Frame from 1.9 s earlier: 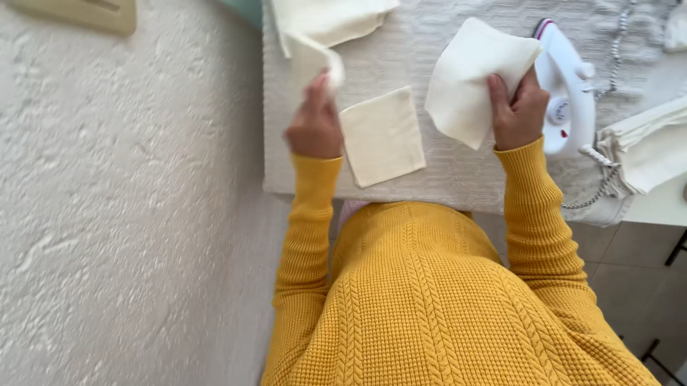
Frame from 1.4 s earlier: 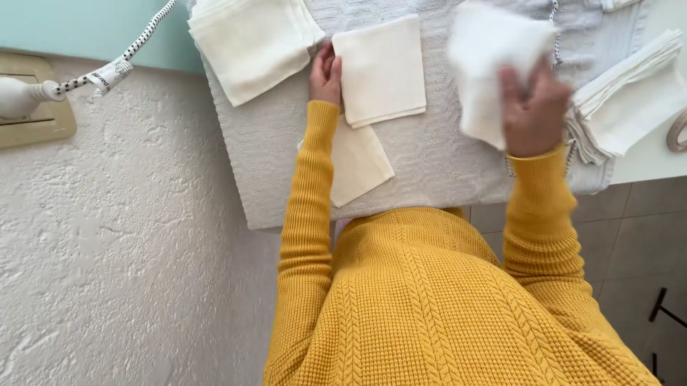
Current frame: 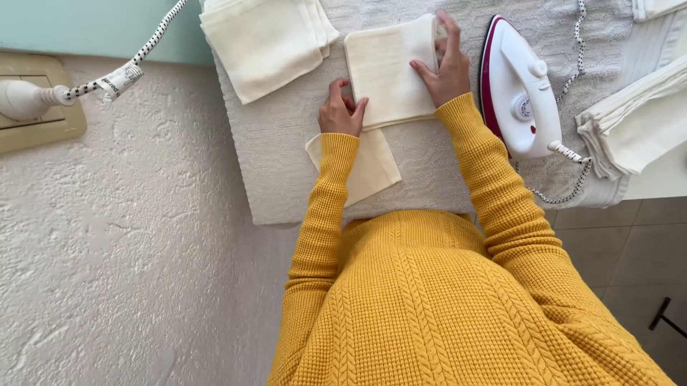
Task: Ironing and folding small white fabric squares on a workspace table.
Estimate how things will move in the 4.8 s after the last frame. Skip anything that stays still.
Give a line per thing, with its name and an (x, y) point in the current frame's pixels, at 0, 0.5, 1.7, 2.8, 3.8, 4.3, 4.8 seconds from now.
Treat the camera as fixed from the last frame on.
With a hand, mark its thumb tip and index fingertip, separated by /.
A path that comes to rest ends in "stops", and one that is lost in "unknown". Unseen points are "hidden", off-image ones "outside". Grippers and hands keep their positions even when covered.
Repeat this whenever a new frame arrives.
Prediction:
white fabric square: (392, 73) (391, 61) (375, 175) (352, 157) (260, 155) (242, 168) (244, 161)
white fabric square: (263, 41) (263, 41) (263, 41) (263, 41) (263, 41) (241, 39) (327, 128)
left hand: (365, 100)/(347, 84) (360, 92)/(341, 82) (345, 170)/(347, 157) (325, 149)/(301, 138) (237, 150)/(217, 143) (291, 126)/(239, 100) (300, 113)/(294, 104)
right hand: (408, 59)/(430, 23) (381, 113)/(382, 102) (396, 160)/(394, 133) (366, 123)/(375, 112) (270, 118)/(270, 92) (268, 51)/(272, 47) (360, 79)/(364, 76)

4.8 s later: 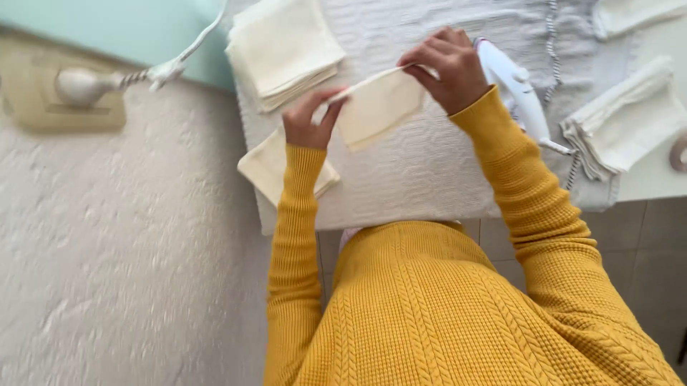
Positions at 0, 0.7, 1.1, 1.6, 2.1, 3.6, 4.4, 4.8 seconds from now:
white and magenta iron: (515, 94) (514, 75) (462, 101) (450, 79) (443, 79) (423, 78) (427, 76) (429, 72)
white fabric square: (381, 105) (427, 95) (419, 56) stops
left hand: (345, 101)/(341, 92) (396, 104)/(367, 77) (387, 110)/(365, 87) (392, 113)/(385, 86) (379, 131)/(382, 104) (384, 111)/(390, 80) (392, 79)/(388, 52) (398, 78)/(395, 50)
right hand: (402, 70)/(406, 66) (522, 80)/(542, 74) (459, 104)/(469, 110) (448, 83)/(460, 86) (444, 77)/(454, 81) (423, 74)/(435, 83) (426, 75)/(438, 84) (429, 70)/(442, 78)

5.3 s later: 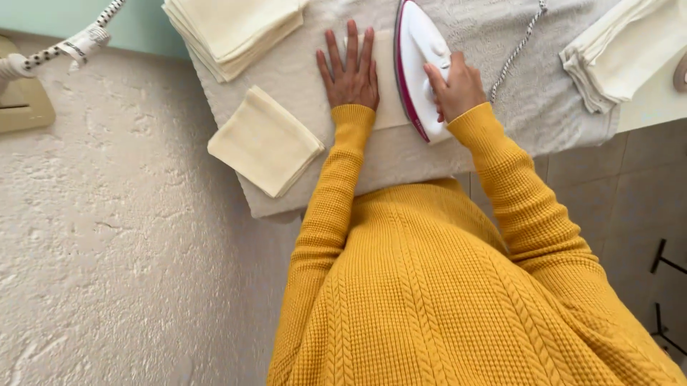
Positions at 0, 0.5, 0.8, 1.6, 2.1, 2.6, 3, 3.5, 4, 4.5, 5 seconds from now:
white and magenta iron: (426, 70) (508, 76) (510, 85) (490, 70) (389, 80) (379, 77) (380, 77) (374, 64) (375, 60) (373, 65) (379, 60)
white fabric square: (386, 84) (402, 94) (419, 97) (404, 75) (382, 97) stops
left hand: (373, 59)/(368, 27) (391, 78)/(377, 59) (388, 84)/(384, 67) (386, 113)/(363, 85) (367, 119)/(344, 98) (372, 118)/(343, 97) (373, 117)/(342, 95) (372, 111)/(341, 88) (370, 109)/(340, 86) (356, 109)/(343, 78) (370, 102)/(341, 76)
right hand: (425, 70)/(442, 76) (511, 71)/(517, 77) (518, 83)/(520, 89) (495, 73)/(504, 71) (388, 96)/(412, 77) (380, 82)/(401, 59) (382, 84)/(405, 64) (382, 76)/(409, 59) (379, 71)/(404, 49) (374, 72)/(401, 51) (375, 64)/(404, 50)

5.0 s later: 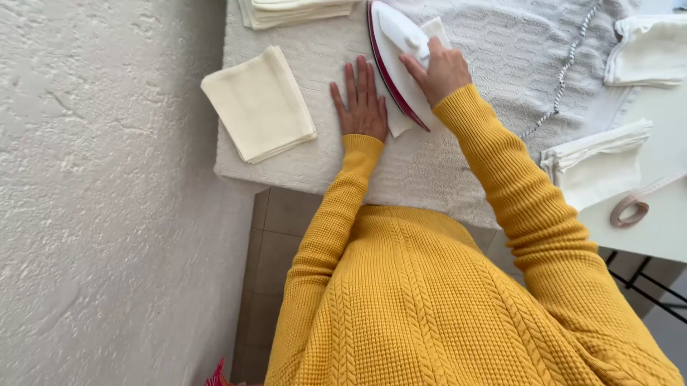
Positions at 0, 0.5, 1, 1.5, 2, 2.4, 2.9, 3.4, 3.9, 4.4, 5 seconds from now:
white and magenta iron: (404, 59) (407, 56) (411, 55) (412, 58) (415, 50) (420, 45) (423, 41) (427, 37) (432, 51) (408, 48) (308, 101)
left hand: (383, 97)/(366, 63) (382, 100)/(364, 67) (380, 102)/(362, 70) (387, 90)/(370, 55) (386, 88)/(377, 54) (386, 83)/(380, 47) (386, 82)/(380, 48) (384, 80)/(379, 46) (386, 84)/(377, 48) (381, 81)/(372, 48) (301, 134)/(279, 110)
right hand: (401, 60)/(427, 59) (404, 54)/(430, 45) (408, 48)/(434, 46) (411, 47)/(432, 48) (416, 36)/(438, 35) (423, 34)/(442, 34) (425, 28)/(445, 28) (427, 22)/(448, 22) (433, 40)/(451, 47) (403, 37)/(427, 40) (298, 97)/(320, 92)

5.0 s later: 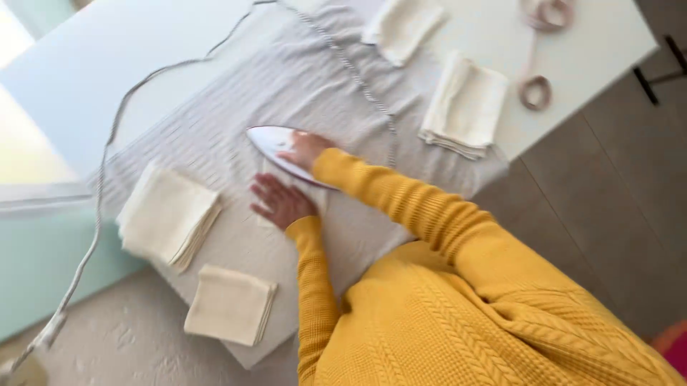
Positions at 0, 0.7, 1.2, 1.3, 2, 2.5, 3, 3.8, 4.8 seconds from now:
white and magenta iron: (290, 153) (305, 159) (314, 159) (313, 150) (399, 134) (395, 127) (342, 159) (356, 183) (356, 183)
white fabric square: (281, 180) (281, 180) (281, 180) (281, 180) (333, 165) (341, 159) (368, 149) stops
left hand: (295, 186)/(267, 174) (287, 185)/(259, 172) (287, 178)/(261, 164) (289, 178)/(263, 163) (309, 157)/(301, 154) (323, 183)/(285, 163) (313, 186)/(307, 168) (318, 227)/(322, 235) outside
right hand: (278, 156)/(297, 139) (296, 163)/(314, 150) (304, 154)/(323, 142) (309, 151)/(329, 140) (397, 130)/(410, 133) (391, 126)/(406, 125) (337, 163)/(359, 153) (372, 174)/(385, 152) outside

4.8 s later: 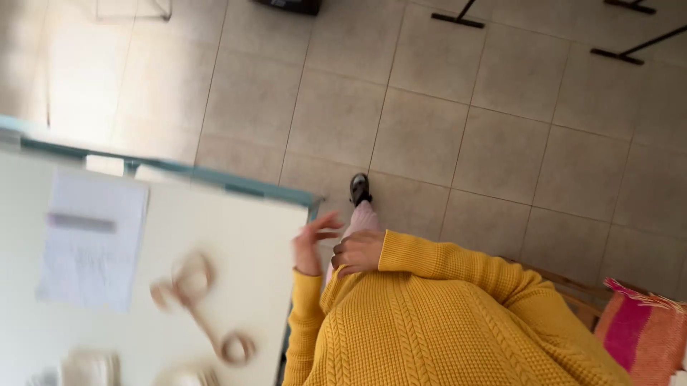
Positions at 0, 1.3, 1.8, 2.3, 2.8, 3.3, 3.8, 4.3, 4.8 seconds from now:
left hand: (307, 231)/(331, 216) (277, 6)/(277, 22) (302, 21)/(295, 28) (367, 151)/(359, 151) (389, 213)/(366, 205) (394, 380)/(386, 343) outside/(292, 380) outside outside
right hand: (335, 271)/(334, 262) (360, 10)/(358, 19) (365, 7)/(366, 18) (412, 109)/(411, 121) (438, 261)/(431, 274) outside outside outside outside

